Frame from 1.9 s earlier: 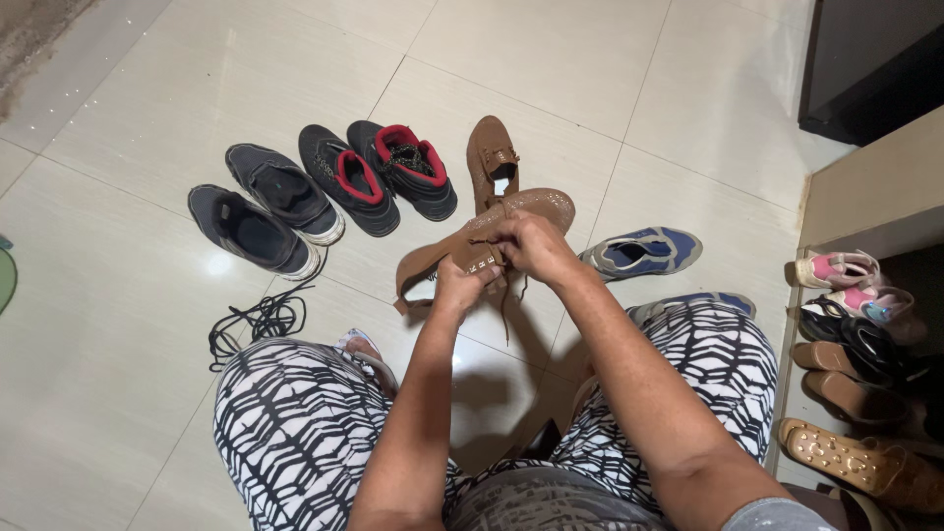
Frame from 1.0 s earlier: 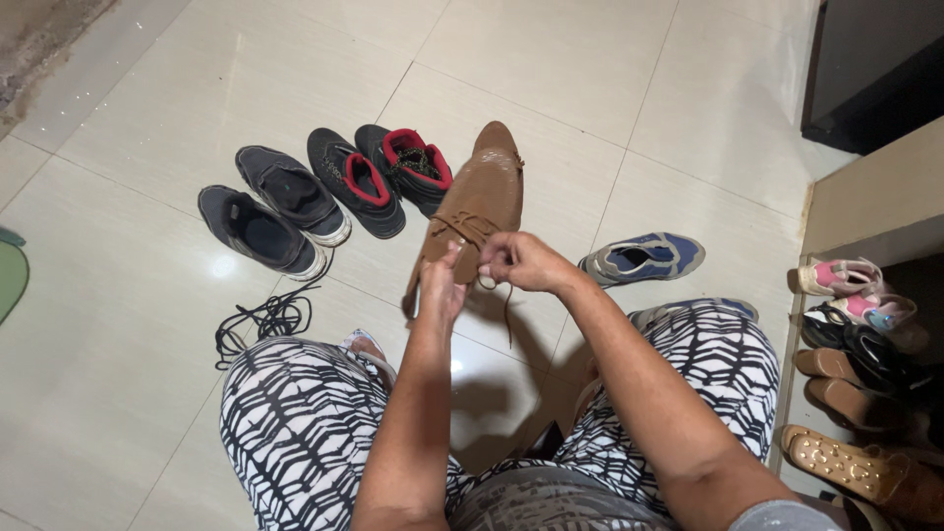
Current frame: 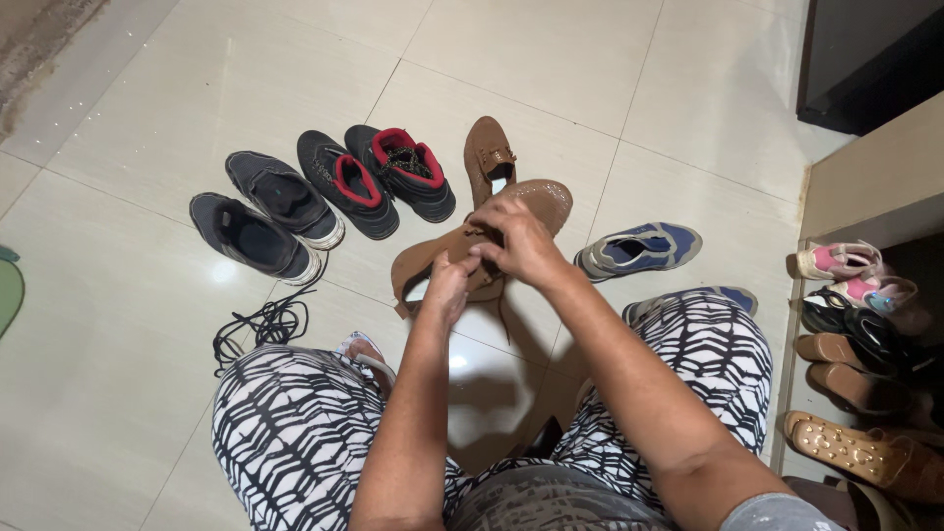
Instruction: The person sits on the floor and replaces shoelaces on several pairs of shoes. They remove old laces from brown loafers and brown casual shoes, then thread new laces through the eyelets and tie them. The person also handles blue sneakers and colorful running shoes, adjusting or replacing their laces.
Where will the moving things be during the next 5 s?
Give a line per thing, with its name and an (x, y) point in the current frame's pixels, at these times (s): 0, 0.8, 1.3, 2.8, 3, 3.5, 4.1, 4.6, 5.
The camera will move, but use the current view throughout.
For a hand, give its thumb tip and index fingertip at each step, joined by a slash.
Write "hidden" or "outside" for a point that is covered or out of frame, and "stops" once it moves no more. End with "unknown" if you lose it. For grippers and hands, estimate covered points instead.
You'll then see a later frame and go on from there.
tan lace-up shoe: (479, 245) (477, 250) (479, 262) (475, 274) (477, 264) (471, 253) (457, 241) stops
brown shoelace: (479, 232) (488, 241) (493, 250) (491, 261) (490, 258) (478, 256) (487, 236) (512, 237) (526, 238)
left hand: (476, 252)/(473, 240) (483, 257)/(484, 244) (491, 268)/(487, 258) (472, 275)/(471, 271) (473, 260)/(472, 255) (453, 252)/(456, 249) (434, 250)/(436, 245) stops
right hand: (482, 241)/(475, 221) (493, 241)/(497, 241) (494, 256)/(504, 255) (500, 251)/(501, 249) (498, 264)/(504, 265) (488, 265)/(495, 269) (522, 217)/(516, 231) (549, 202)/(538, 223) (556, 217)/(551, 224)

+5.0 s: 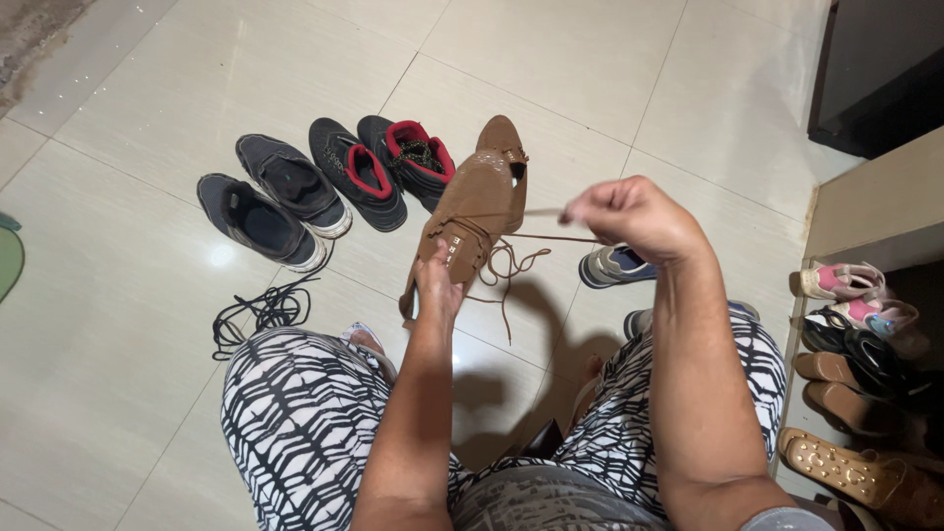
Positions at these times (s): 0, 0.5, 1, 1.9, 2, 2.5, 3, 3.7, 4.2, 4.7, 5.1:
tan lace-up shoe: (463, 236) (469, 229) (485, 234) (483, 249) (476, 255) (486, 267) (458, 297) (484, 259) (484, 266) (481, 266) (475, 276)
brown shoelace: (543, 233) (582, 214) (503, 234) (512, 239) (521, 236) (568, 204) (650, 190) (510, 246) (513, 253) (509, 253) (511, 245)
left hand: (441, 238)/(439, 236) (441, 234)/(450, 226) (471, 229)/(483, 225) (495, 264)/(484, 249) (489, 269)/(479, 256) (484, 279)/(470, 266) (461, 302)/(452, 290) (492, 271)/(484, 259) (494, 279)/(488, 265) (501, 280)/(493, 269) (496, 292)/(478, 261)
right hand: (574, 214)/(569, 221) (615, 165)/(615, 161) (502, 249)/(514, 248) (517, 212)/(515, 224) (538, 195)/(525, 195) (625, 153)/(608, 112) (787, 116)/(807, 99) (505, 256)/(519, 258) (510, 275)/(521, 270) (506, 267)/(513, 271) (513, 231)/(514, 233)

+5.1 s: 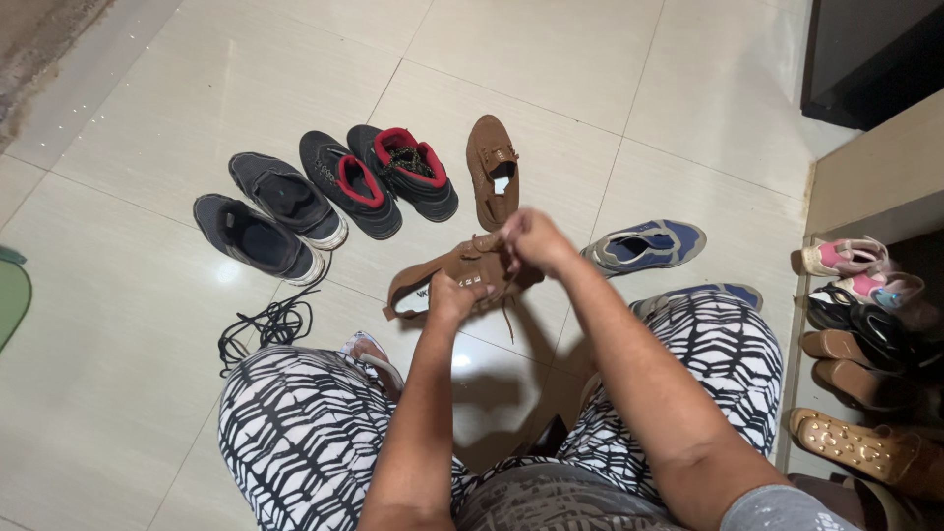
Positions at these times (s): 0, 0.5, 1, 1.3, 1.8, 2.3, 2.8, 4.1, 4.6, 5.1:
tan lace-up shoe: (469, 276) (462, 290) (474, 272) (474, 271) (434, 314) (424, 296) (482, 248) (518, 270) (508, 267) (493, 224)
brown shoelace: (501, 243) (572, 177) (514, 239) (501, 255) (644, 172) (665, 196) (518, 244) (635, 139) (594, 81) (575, 145)
left hand: (491, 291)/(471, 261) (471, 304)/(452, 291) (484, 294)/(479, 269) (488, 292)/(478, 263) (446, 307)/(434, 306) (438, 294)/(426, 307) (499, 261)/(490, 259) (518, 272)/(509, 266) (499, 278)/(492, 266) (475, 236)/(467, 230)
right hand: (502, 229)/(504, 231) (654, 136)/(668, 103) (520, 237)/(507, 228) (502, 259)/(508, 253) (839, 99)/(837, 107) outside (500, 249)/(523, 233) (659, 119)/(657, 130) (625, 45)/(624, 53) (578, 144)/(576, 147)

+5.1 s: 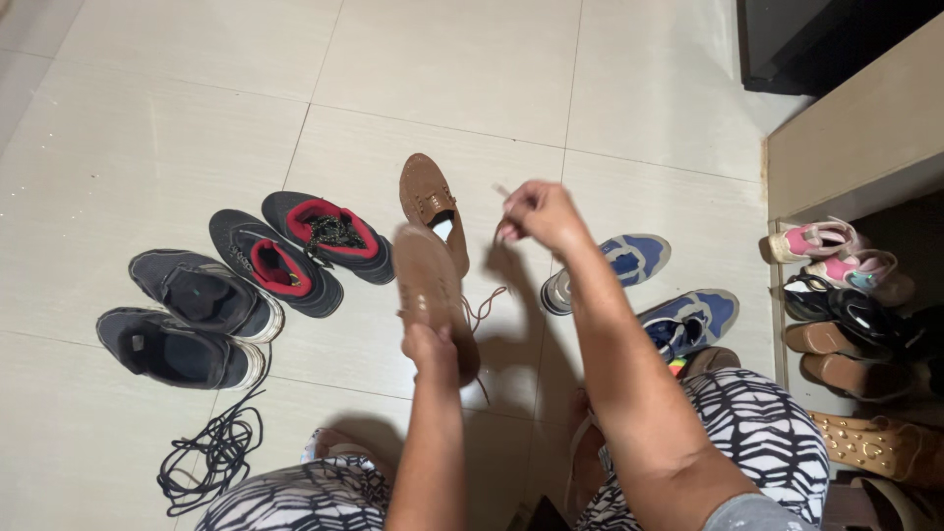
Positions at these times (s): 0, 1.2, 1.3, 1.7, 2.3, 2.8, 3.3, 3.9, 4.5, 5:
tan lace-up shoe: (435, 302) (490, 217) (490, 203) (484, 197) (481, 199) (482, 202) (465, 207) stops
tan lace-up shoe: (434, 209) (434, 209) (434, 209) (434, 209) (434, 209) (434, 209) (435, 210) (418, 218) (401, 202) (401, 202)
brown shoelace: (504, 224) hidden hidden (458, 319) stops
left hand: (420, 312)/(411, 303) (467, 277)/(471, 264) (464, 276)/(465, 263) (447, 281)/(450, 272) (405, 269)/(405, 260) (387, 287)/(389, 276) (383, 298)/(378, 286) (400, 301)/(394, 289) (526, 214)/(531, 200) (724, 313)/(724, 310)
right hand: (510, 204)/(509, 207) (532, 238)/(528, 233) (533, 225)/(527, 218) (521, 211)/(514, 204) (469, 247)/(486, 232) (469, 267)/(482, 247) (440, 281)/(451, 233) (444, 253)/(434, 250) (558, 213)/(555, 202) (721, 369)/(721, 363)

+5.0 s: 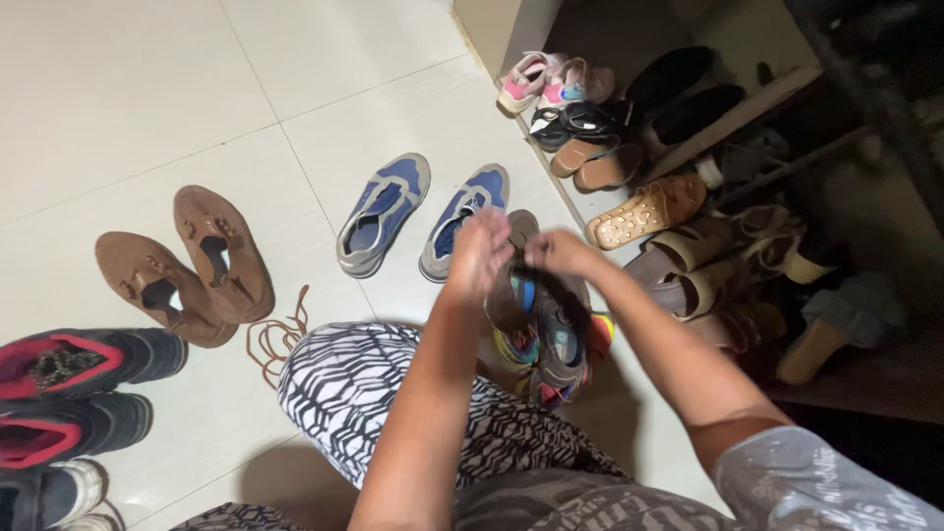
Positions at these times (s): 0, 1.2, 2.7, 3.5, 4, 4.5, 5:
dark brown moccasin shoe: (515, 273) (348, 163) outside outside outside outside outside
dark brown shoelace: hidden (327, 146) outside outside outside outside outside
left hand: (488, 216)/(493, 210) (344, 211)/(365, 205) outside outside outside outside outside
right hand: (525, 259)/(524, 252) (406, 193)/(408, 166) outside outside outside outside outside

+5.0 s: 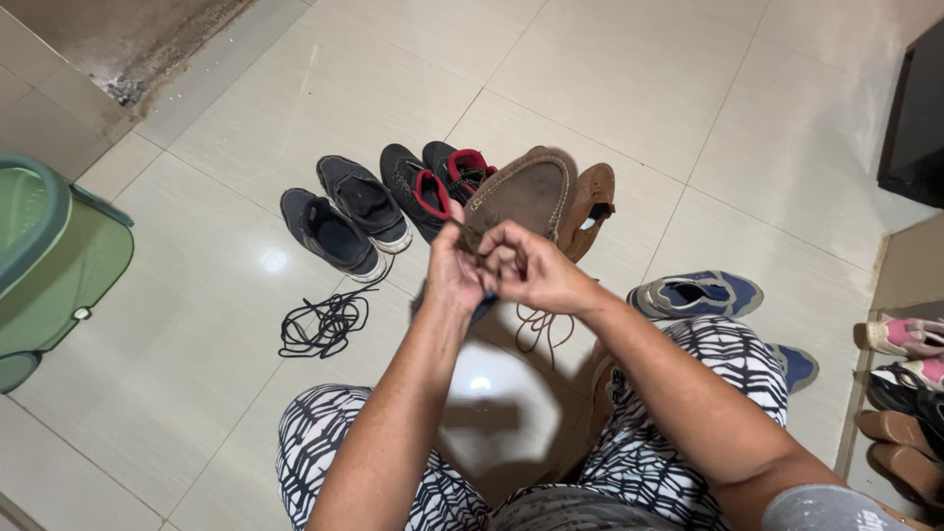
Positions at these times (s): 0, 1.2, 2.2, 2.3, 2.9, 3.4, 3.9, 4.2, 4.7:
dark brown moccasin shoe: (504, 221) (487, 232) (485, 277) (485, 272) (471, 267) (461, 273) (500, 258) (489, 246) (443, 226)
dark brown shoelace: (481, 254) (513, 251) (510, 270) (508, 267) (519, 264) (559, 153) (506, 270) (500, 257) (590, 268)
left hand: (451, 209)/(477, 212) (469, 260)/(490, 224) (497, 288)/(499, 277) (507, 291)/(503, 282) (492, 289)/(491, 267) (480, 287)/(475, 273) (514, 282)/(512, 282) (497, 257)/(487, 253) (438, 236)/(437, 226)
right hand: (490, 284)/(484, 260) (540, 242)/(539, 247) (520, 248)/(513, 248) (517, 248)/(513, 241) (550, 260)/(555, 266) (614, 159)/(605, 172) (525, 277)/(545, 268) (528, 254)/(526, 247) (616, 221)/(604, 255)

